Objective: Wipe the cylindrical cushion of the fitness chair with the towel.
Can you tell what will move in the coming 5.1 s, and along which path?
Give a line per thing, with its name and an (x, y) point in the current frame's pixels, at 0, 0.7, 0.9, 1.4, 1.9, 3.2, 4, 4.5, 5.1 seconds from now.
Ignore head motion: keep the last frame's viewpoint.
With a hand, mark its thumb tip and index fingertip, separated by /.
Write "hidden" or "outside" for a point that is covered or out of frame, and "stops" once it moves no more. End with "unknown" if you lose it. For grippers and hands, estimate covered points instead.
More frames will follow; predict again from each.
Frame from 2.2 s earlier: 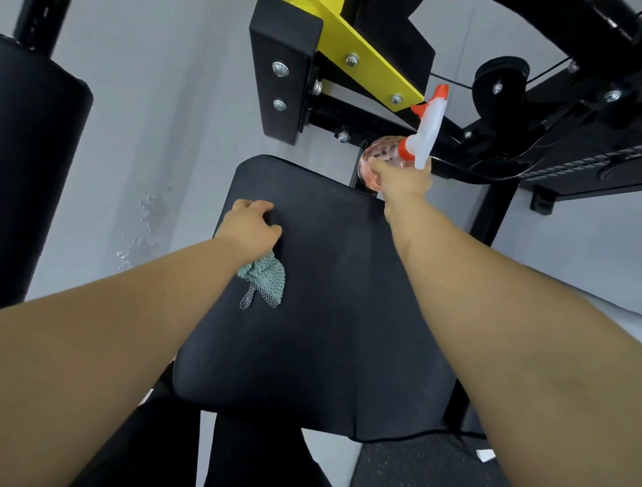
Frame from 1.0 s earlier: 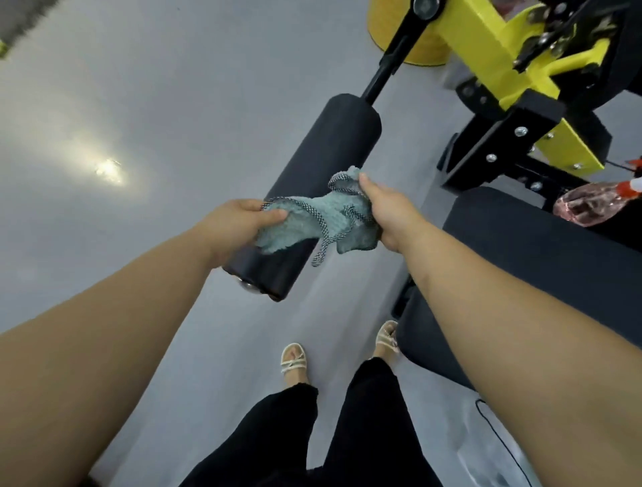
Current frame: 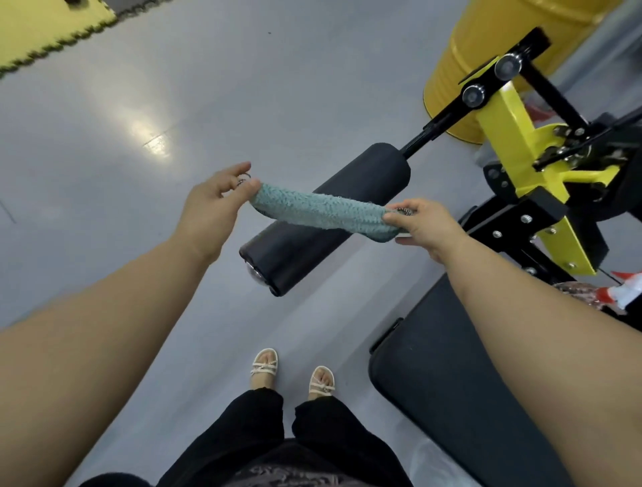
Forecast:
teal towel: (323, 212) (322, 241) (297, 246) (284, 249) (336, 219) (280, 253) (281, 265) (314, 228) (376, 180)
black cylindrical cushion: (329, 213) (329, 213) (329, 213) (329, 213) (333, 212) (331, 200) (327, 199) (317, 207) (322, 203)
left hand: (257, 180)/(259, 196) (315, 218)/(328, 222) (277, 220)/(275, 217) (277, 242)/(272, 234) (269, 245)/(268, 229) (252, 242)/(267, 236) (260, 240)/(263, 232) (288, 215)/(283, 208) (336, 232)/(316, 205)
right hand: (381, 219)/(383, 212) (301, 220)/(299, 229) (289, 234)/(284, 227) (287, 226)/(300, 209) (337, 212)/(343, 192) (284, 258)/(281, 249) (287, 269)/(277, 262) (319, 233)/(316, 222) (377, 184)/(377, 176)

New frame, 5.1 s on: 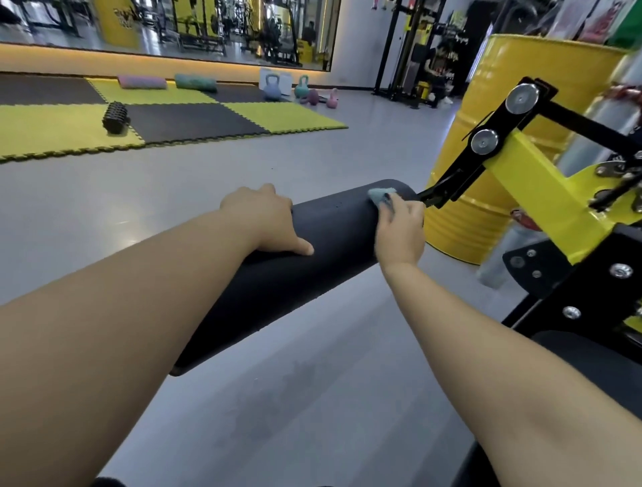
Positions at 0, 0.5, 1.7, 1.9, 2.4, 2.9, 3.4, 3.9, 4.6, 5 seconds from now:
teal towel: (380, 197) (364, 194) (389, 196) (322, 208) (334, 199) (343, 194) (318, 208) (283, 222) (386, 185) (358, 189)
black cylindrical cushion: (301, 263) (295, 273) (283, 262) (284, 269) (287, 272) (283, 270) (283, 263) (285, 267) (290, 259) (290, 260)
left hand: (317, 249)/(288, 213) (316, 250)/(289, 216) (316, 251)/(305, 221) (303, 260)/(272, 216) (306, 262)/(275, 215) (309, 267)/(280, 216) (312, 274)/(289, 221) (274, 282)/(228, 234) (274, 301)/(252, 231) unknown
right hand: (382, 199)/(381, 195) (368, 194)/(368, 187) (395, 196)/(395, 201) (324, 211)/(324, 197) (338, 198)/(336, 189) (346, 190)/(347, 185) (324, 211)/(324, 204) (292, 226)/(290, 217) (392, 184)/(398, 186) (360, 187)/(365, 184)

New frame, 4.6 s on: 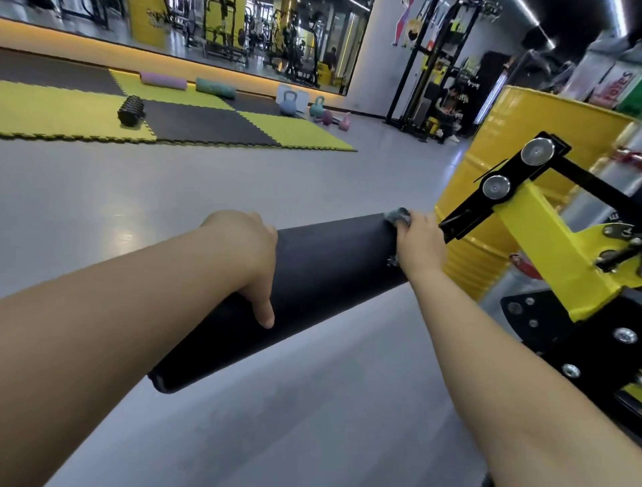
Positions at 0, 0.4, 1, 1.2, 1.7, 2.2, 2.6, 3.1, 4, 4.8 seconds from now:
teal towel: (398, 218) (370, 218) (377, 212) (357, 215) (250, 235) (198, 251) (290, 245) (290, 242) (302, 257) (161, 264)
right hand: (405, 218)/(409, 220) (373, 216)/(377, 215) (383, 212)/(385, 212) (364, 211)/(364, 218) (257, 231)/(259, 227) (208, 254)/(210, 244) (289, 253)/(291, 242) (291, 247)/(293, 236) (299, 241)/(305, 243) (174, 261)/(155, 245)

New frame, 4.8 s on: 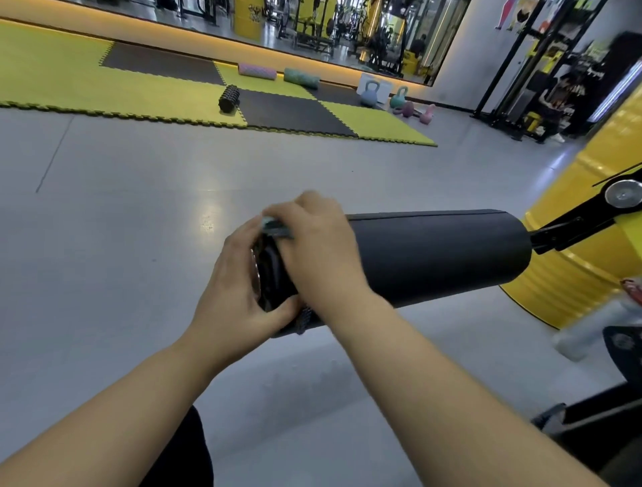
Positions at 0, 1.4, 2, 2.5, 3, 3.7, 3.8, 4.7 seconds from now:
teal towel: (276, 228) (338, 216) (400, 221) (432, 228) (453, 254) (464, 225) (502, 222) (452, 208)
black cylindrical cushion: (389, 261) (384, 263) (381, 265) (385, 263) (383, 274) (371, 276) stops
left hand: (303, 300)/(280, 220) (293, 302)/(265, 211) (321, 233)/(305, 206) (394, 300)/(389, 226) (414, 296)/(414, 226) (415, 285)/(409, 226) stops
right hand: (286, 227)/(273, 211) (337, 213)/(325, 201) (405, 221)/(395, 209) (445, 233)/(434, 219) (460, 269)/(452, 246) (466, 225)/(461, 220) (509, 221)/(505, 218) (452, 206)/(449, 198)

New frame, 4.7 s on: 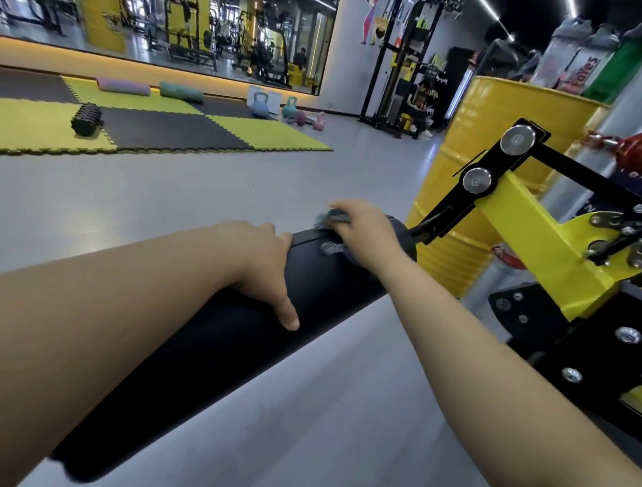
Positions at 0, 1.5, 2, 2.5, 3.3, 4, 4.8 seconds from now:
teal towel: (333, 221) (287, 242) (305, 234) (268, 261) (89, 287) (40, 328) (221, 261)
black cylindrical cushion: (246, 326) (255, 315) (257, 317) (259, 312) (253, 313) (226, 334) (224, 330)
left hand: (300, 329)/(287, 251) (218, 387)/(201, 285) (223, 381)/(184, 285) (23, 302)/(76, 305) (20, 305)/(85, 303) (21, 407)/(17, 323) (34, 389)/(22, 323)
right hand: (332, 219)/(328, 210) (296, 237)/(286, 226) (312, 227)/(304, 215) (277, 250)/(266, 234) (100, 274)/(83, 250) (43, 335)/(27, 311) (219, 259)/(213, 245)

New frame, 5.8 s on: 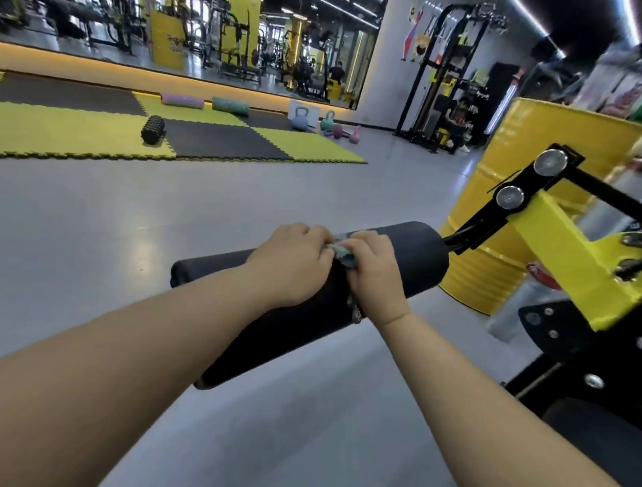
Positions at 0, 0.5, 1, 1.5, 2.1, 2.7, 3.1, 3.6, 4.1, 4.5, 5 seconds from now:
teal towel: (343, 253) (367, 249) (370, 244) (416, 236) (368, 236) (395, 226) (347, 245) (334, 246) (378, 224) (429, 224) (419, 228)
black cylindrical cushion: (311, 293) (307, 298) (309, 302) (299, 303) (295, 301) (306, 306) (285, 296) (288, 300) (295, 301) (299, 288) (304, 294)
left hand: (328, 243)/(329, 234) (349, 310)/(333, 245) (356, 309)/(345, 245) (355, 303)/(345, 244) (356, 302)/(343, 245) (358, 310)/(349, 247) (339, 275)/(319, 237) (326, 309)/(307, 250) (326, 312)/(313, 247) (307, 308)/(321, 258) (302, 311)/(278, 250)
right hand: (347, 255)/(341, 249) (375, 253)/(365, 244) (372, 242)/(369, 240) (415, 225)/(418, 229) (366, 236)/(361, 227) (393, 225)/(391, 221) (355, 246)/(346, 236) (337, 246)/(330, 237) (378, 221)/(376, 221) (431, 226)/(429, 226) (421, 228)/(418, 226)

